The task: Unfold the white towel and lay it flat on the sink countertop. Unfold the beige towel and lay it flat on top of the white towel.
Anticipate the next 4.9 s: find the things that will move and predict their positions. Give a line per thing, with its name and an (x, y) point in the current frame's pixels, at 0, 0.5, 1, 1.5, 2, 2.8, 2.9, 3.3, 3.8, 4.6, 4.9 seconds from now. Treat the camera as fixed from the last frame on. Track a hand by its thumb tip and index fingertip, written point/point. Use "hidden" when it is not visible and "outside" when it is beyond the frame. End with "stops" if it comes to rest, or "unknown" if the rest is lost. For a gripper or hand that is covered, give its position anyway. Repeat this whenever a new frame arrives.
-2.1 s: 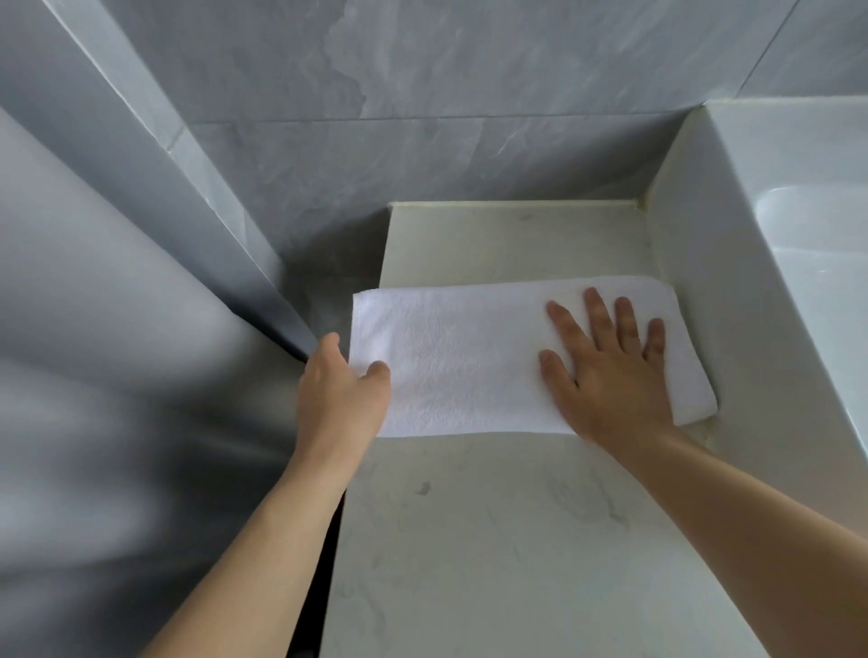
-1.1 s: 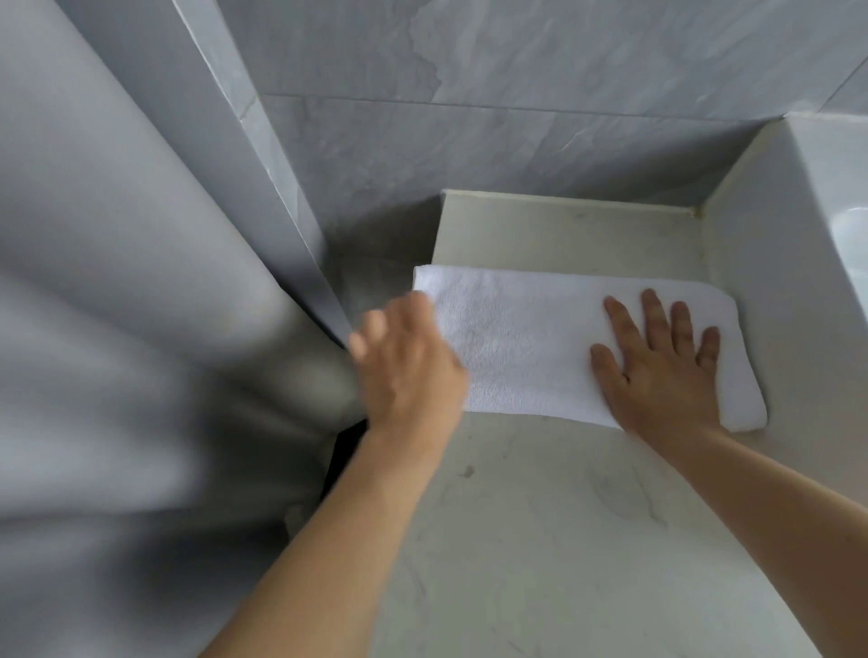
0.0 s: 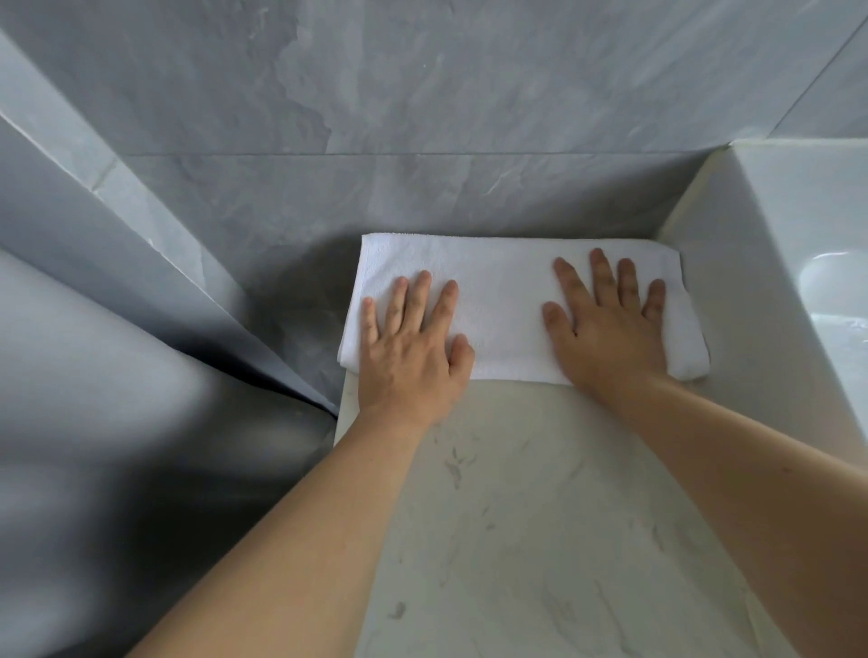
folded white towel: (519, 307) (521, 307) (532, 331) stops
left hand: (456, 335)/(448, 277) (457, 328)/(437, 275) (479, 433)/(460, 371) outside/(561, 592) outside outside outside outside outside unknown
right hand: (553, 304)/(565, 257) (571, 307)/(583, 266) (585, 472)/(590, 409) outside outside outside outside outside outside outside outside

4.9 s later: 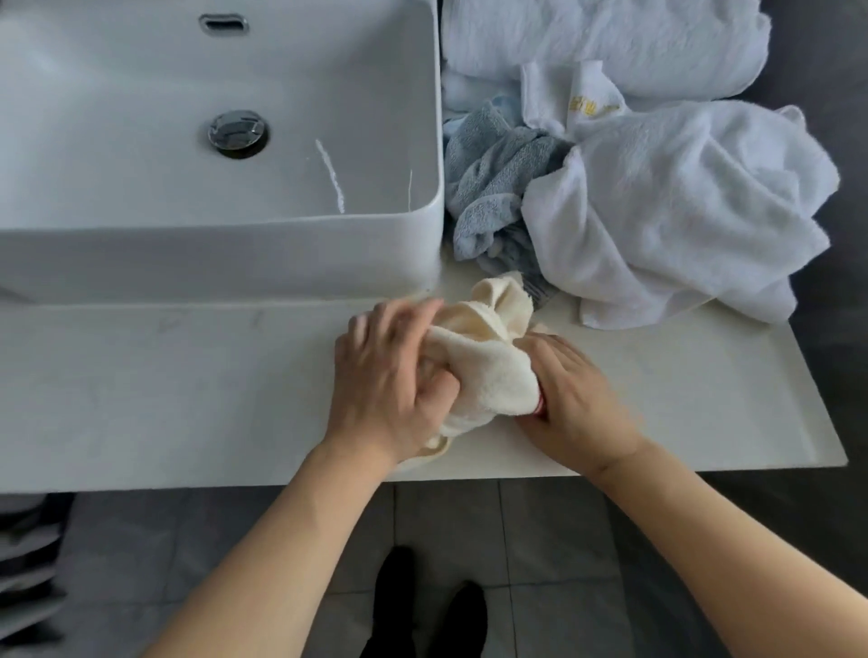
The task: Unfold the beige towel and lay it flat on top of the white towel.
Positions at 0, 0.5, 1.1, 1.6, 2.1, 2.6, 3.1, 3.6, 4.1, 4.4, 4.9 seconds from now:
beige towel with red lettering: (477, 364) (341, 379) outside outside outside outside outside outside outside outside outside
left hand: (442, 364)/(438, 314) (286, 385)/(301, 358) outside outside outside outside outside outside outside outside outside
right hand: (510, 386)/(509, 362) (358, 398)/(362, 378) outside outside outside outside outside outside/(8, 185) outside/(9, 122) outside outside

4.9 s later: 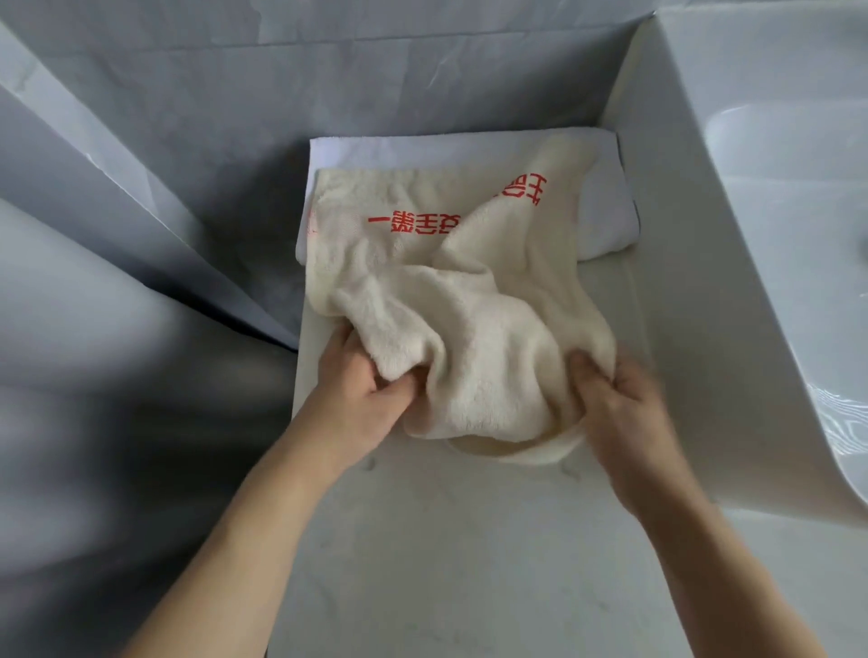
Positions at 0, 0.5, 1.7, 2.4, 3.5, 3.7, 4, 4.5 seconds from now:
beige towel with red lettering: (461, 312) (463, 335) (487, 479) (512, 404) (493, 378) (486, 380) (479, 375) (491, 395)
left hand: (425, 360)/(427, 327) (430, 399)/(415, 325) (410, 507)/(348, 534) (349, 208)/(341, 219) (396, 298)/(405, 312) (324, 278)/(342, 284) (308, 273)/(292, 270) (424, 376)/(368, 317)
right hand: (569, 351)/(552, 349) (550, 422)/(543, 400) (584, 392)/(631, 292) (573, 205)/(591, 200) (479, 237)/(485, 199) (482, 235)/(487, 199) (483, 233)/(492, 189) (569, 314)/(577, 255)

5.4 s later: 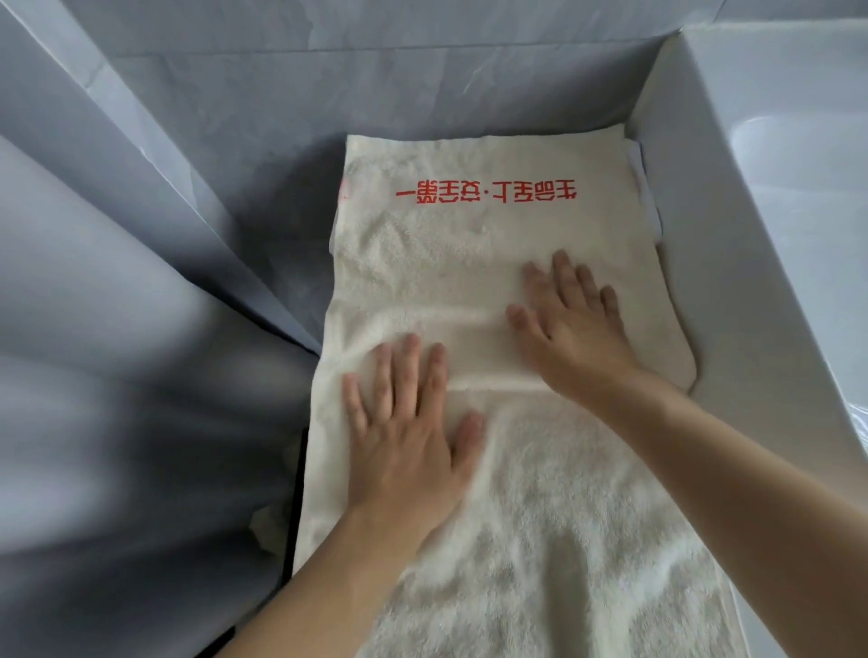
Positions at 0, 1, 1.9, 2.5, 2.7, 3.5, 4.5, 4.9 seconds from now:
beige towel with red lettering: (509, 400) (505, 398) (508, 404) (496, 417) (500, 419) (520, 502) (534, 565) (561, 584)
left hand: (473, 411)/(433, 346) (463, 307)/(436, 253) (455, 352)/(412, 289) (440, 495)/(407, 419) (441, 496)/(406, 415) (496, 624)/(440, 513) outside outside
right hand: (517, 304)/(534, 254) (554, 374)/(567, 293) (564, 344)/(581, 286) (544, 410)/(551, 347) (553, 407)/(557, 347) (623, 607)/(618, 509) outside outside

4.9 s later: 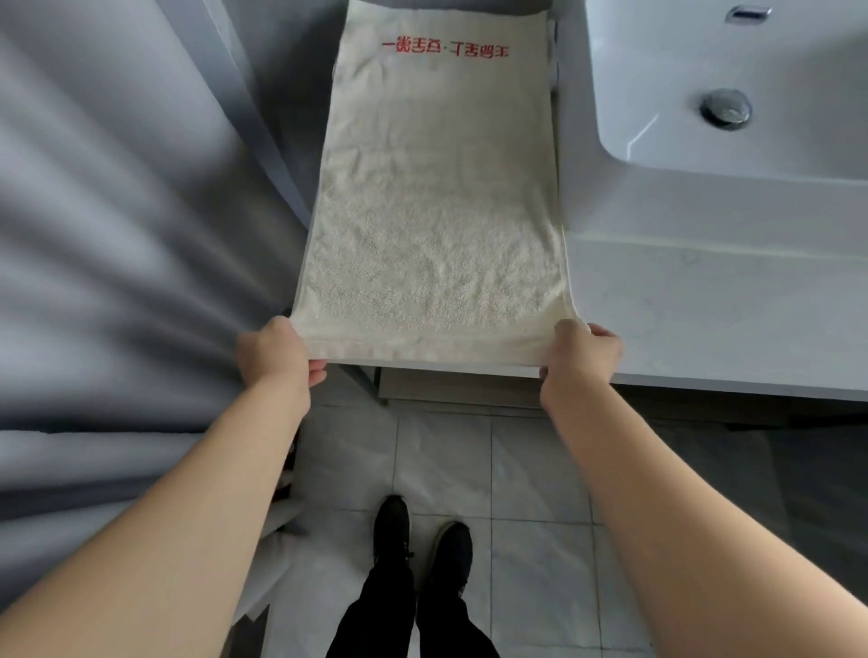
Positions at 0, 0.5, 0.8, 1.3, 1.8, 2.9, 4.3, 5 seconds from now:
beige towel with red lettering: (441, 183) (423, 152) (421, 126) (440, 91) (449, 117) (453, 115) (447, 114) (444, 106)
left hand: (277, 336)/(292, 328) (276, 203)/(280, 182) (275, 100)/(281, 130) outside/(321, 5) (338, 2)/(343, 17) outside/(359, 14) (360, 2)/(350, 9) (346, 39)/(345, 59)
right hand: (566, 334)/(579, 326) (514, 175)/(517, 166) (530, 83)/(519, 104) outside (539, 1)/outside outside (433, 33)/(428, 33) (437, 33)/(431, 15)

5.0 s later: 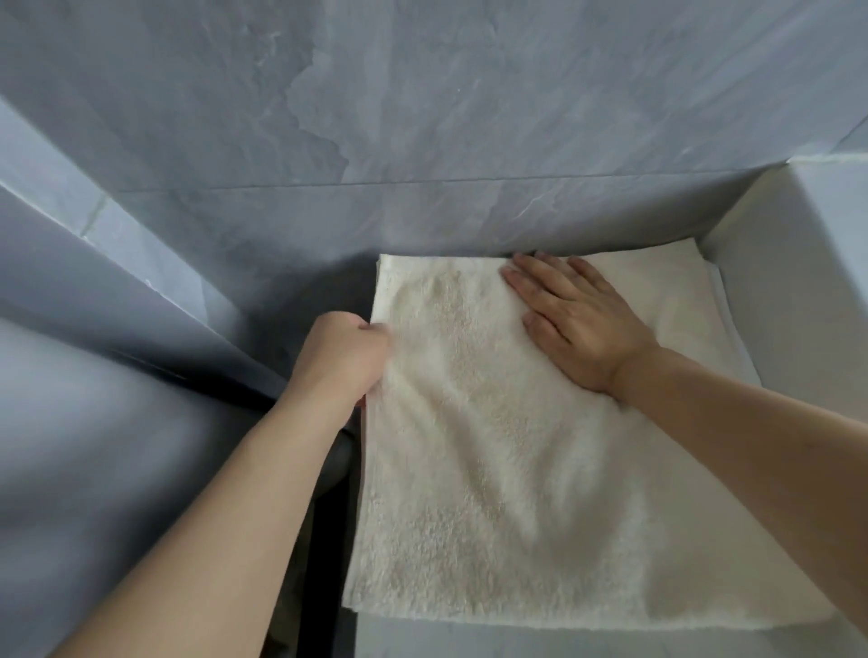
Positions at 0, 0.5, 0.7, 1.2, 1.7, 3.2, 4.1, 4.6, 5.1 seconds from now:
beige towel with red lettering: (556, 434) (568, 431) (571, 428) (559, 431) (568, 439) (561, 431) (561, 324) (560, 322) (551, 332)
left hand: (380, 327)/(380, 354) (488, 385)/(456, 329) (474, 412)/(441, 349) (513, 431)/(474, 351) (549, 508)/(492, 411) (413, 585)/(458, 530) (395, 225)/(384, 249) (388, 249)/(386, 259) (502, 342)/(474, 276)
right hand: (530, 309)/(508, 265) (532, 311)/(513, 268) (532, 308)/(514, 266) (605, 387)/(600, 331) (616, 471)/(632, 394) (716, 564)/(662, 506) (720, 243)/(719, 257) (702, 246)/(696, 247) (570, 330)/(578, 276)

